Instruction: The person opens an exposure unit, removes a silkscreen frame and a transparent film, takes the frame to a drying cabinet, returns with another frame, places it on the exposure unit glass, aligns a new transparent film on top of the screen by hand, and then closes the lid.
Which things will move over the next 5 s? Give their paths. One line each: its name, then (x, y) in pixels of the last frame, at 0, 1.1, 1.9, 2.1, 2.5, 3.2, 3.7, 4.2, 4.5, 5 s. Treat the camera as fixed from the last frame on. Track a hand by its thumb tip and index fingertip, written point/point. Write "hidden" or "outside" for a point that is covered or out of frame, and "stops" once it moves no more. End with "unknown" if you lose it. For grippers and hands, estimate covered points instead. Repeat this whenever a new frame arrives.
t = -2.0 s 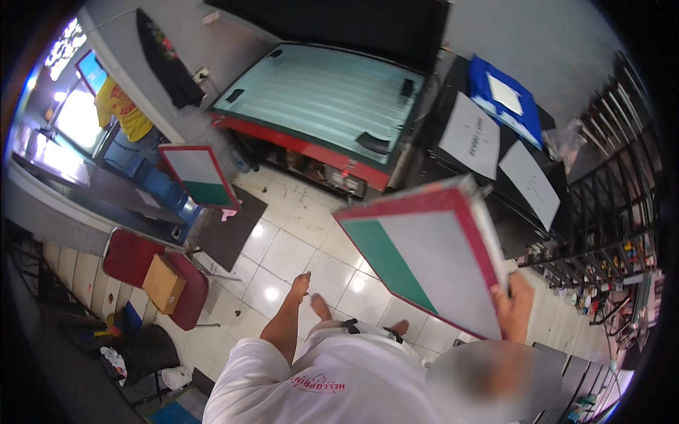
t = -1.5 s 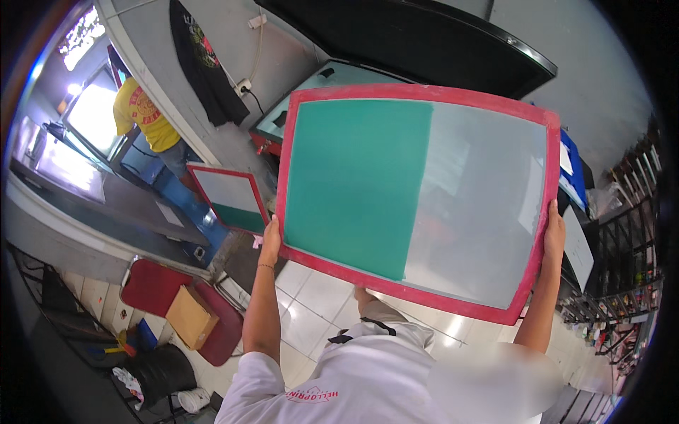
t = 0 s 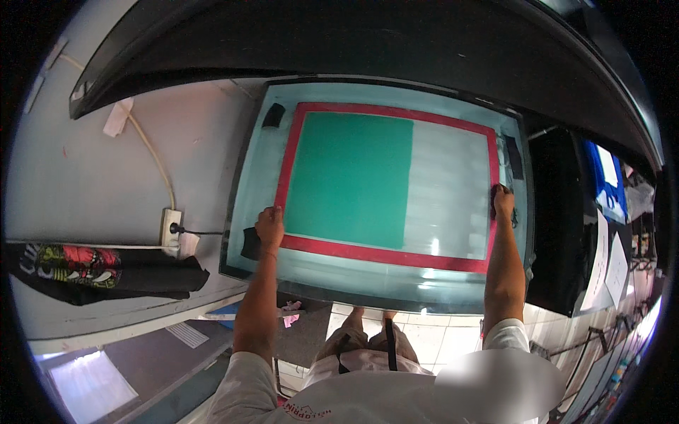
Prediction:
transparent film printed SCOOT n CHILL: (596, 260) (596, 260) (596, 260) (603, 265) (497, 302) (403, 193) (374, 180) stops
left hand: (279, 208)/(275, 209) (313, 335)/(310, 327) (366, 301)/(369, 300) (380, 285)/(383, 284) (486, 293)/(502, 300) (357, 213)/(359, 215) (333, 200)/(327, 201) (340, 188)/(341, 173) stops
right hand: (499, 185)/(498, 184) (426, 297)/(427, 290) (566, 301)/(572, 301) (587, 289)/(594, 290) (544, 298)/(542, 299) (443, 231)/(441, 231) (412, 208)/(416, 211) (406, 209)/(410, 213) stops

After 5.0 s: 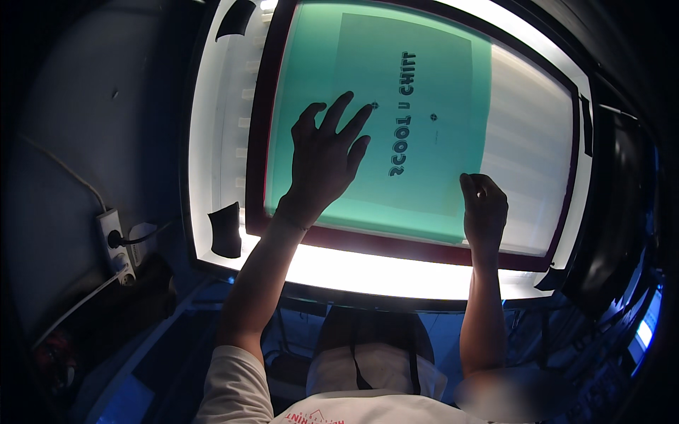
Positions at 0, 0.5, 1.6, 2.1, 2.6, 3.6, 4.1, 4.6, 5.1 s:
right hand: (464, 177)/(467, 182) (464, 178)/(467, 183) (461, 158)/(469, 171) (437, 125)/(471, 136) (464, 124)/(470, 133) stops

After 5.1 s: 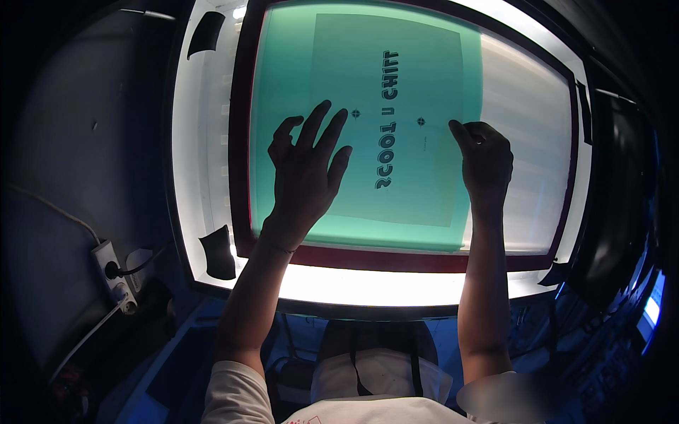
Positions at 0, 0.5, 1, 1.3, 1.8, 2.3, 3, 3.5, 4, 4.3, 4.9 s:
transparent film printed SCOOT n CHILL: (387, 119) (387, 119) (387, 119) (387, 118) (386, 116) (388, 116) (392, 105) (382, 111) stops
left hand: (343, 151)/(344, 117) (343, 152)/(356, 121) (342, 149)/(355, 118) (372, 152)/(375, 119) (406, 171)/(409, 133) (406, 173)/(409, 132) (394, 168)/(404, 130) stops
right hand: (457, 124)/(463, 132) (455, 124)/(463, 133) (431, 127)/(465, 135) (430, 126)/(464, 136) (430, 128)/(464, 135) (470, 141)/(493, 139) (579, 240)/(575, 242) (529, 167)/(525, 168) (462, 128)/(465, 129) (457, 131)/(473, 115) (463, 160)/(503, 101)

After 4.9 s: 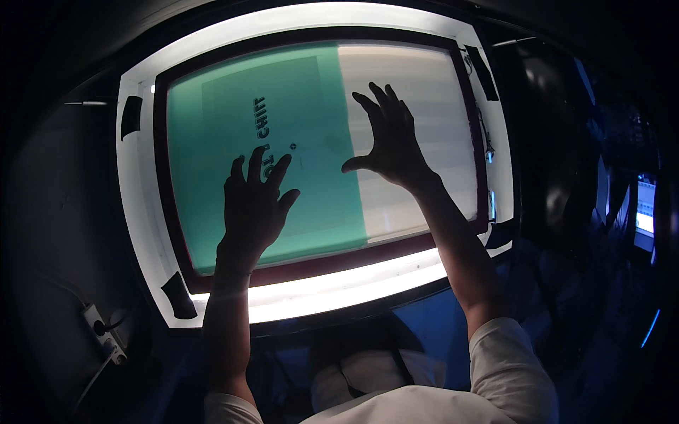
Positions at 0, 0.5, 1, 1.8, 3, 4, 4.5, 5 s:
red-edged silkscreen frame with green emulsion: (324, 148) (324, 148) (324, 148) (324, 148) (324, 148) (340, 183) (363, 223) (324, 137)
transparent film printed SCOOT n CHILL: (264, 146) (258, 146) (264, 149) (256, 142) (257, 145) (271, 235) (271, 277) (264, 150)
left hand: (289, 192)/(283, 157) (284, 193)/(281, 157) (291, 187)/(281, 156) (304, 187)/(289, 155) (296, 182)/(282, 152) (155, 276)/(157, 261) (109, 310)/(118, 279) (172, 195)/(157, 173)
right hand: (348, 163)/(368, 97) (523, 208)/(520, 214) (467, 157)/(468, 155) (217, 167)/(213, 151) (340, 69)/(367, 43) (524, 175)/(515, 164) (565, 212)/(567, 199) (483, 138)/(480, 115)

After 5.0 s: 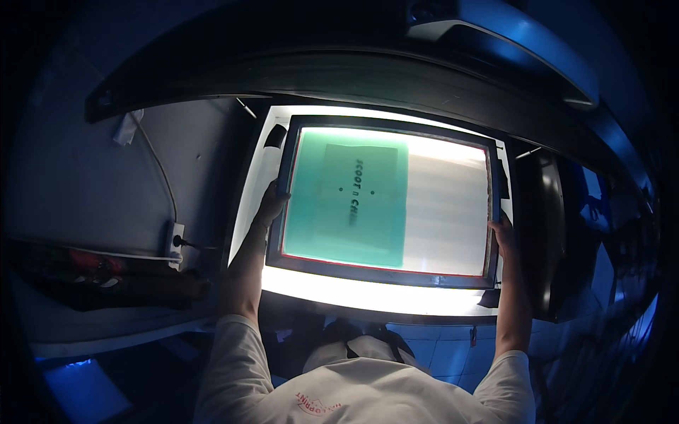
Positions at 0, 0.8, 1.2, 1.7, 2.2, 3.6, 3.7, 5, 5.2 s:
black corner pad: (254, 257) (254, 257) (254, 257) (254, 257) (254, 257) (282, 241) (282, 241) hidden hidden
black corner pad: (489, 299) (489, 299) (489, 299) (489, 299) (489, 299) (485, 274) stops
black corner pad: (276, 137) (276, 137) (276, 137) (276, 137) (276, 137) (276, 137) (276, 137) (316, 114) (316, 121)
left hand: (290, 194)/(284, 178) (294, 189)/(287, 175) (297, 187)/(288, 171) (299, 184)/(288, 168) (254, 217)/(247, 212) (269, 246)/(272, 242) (269, 246)/(272, 243) (306, 110)/(314, 115) (302, 119)/(305, 123)
right hand: (490, 224)/(493, 210) (479, 219)/(481, 209) (480, 219)/(482, 209) (480, 220)/(483, 208) (500, 241)/(509, 235) (491, 268)/(495, 264) (491, 268)/(495, 263) (513, 337)/(523, 334) (503, 325)/(511, 323)

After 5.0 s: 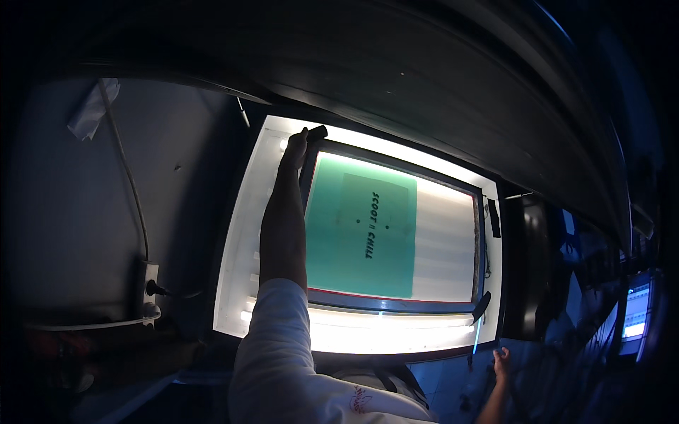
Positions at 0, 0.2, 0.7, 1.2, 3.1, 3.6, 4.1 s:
black corner pad: (316, 134) (316, 142) (303, 140) (303, 140) (303, 140) (303, 140) hidden
black corner pad: (494, 218) (494, 218) (494, 218) (489, 212) (476, 195) (476, 195) hidden
black exposure unit lid: (408, 79) (408, 79) (408, 79) (436, 127) (413, 102) hidden hidden
left hand: (306, 127)/(312, 133) (301, 137)/(301, 142) (630, 272)/(651, 240) (622, 163)/(653, 185) (655, 200)/(638, 183) unknown
right hand: (497, 352)/(504, 348) (489, 343)/(494, 340) (481, 246)/(484, 247) (479, 217)/(484, 221) (433, 361)/(426, 362) (406, 337)/(401, 334) (408, 343)/(399, 343)

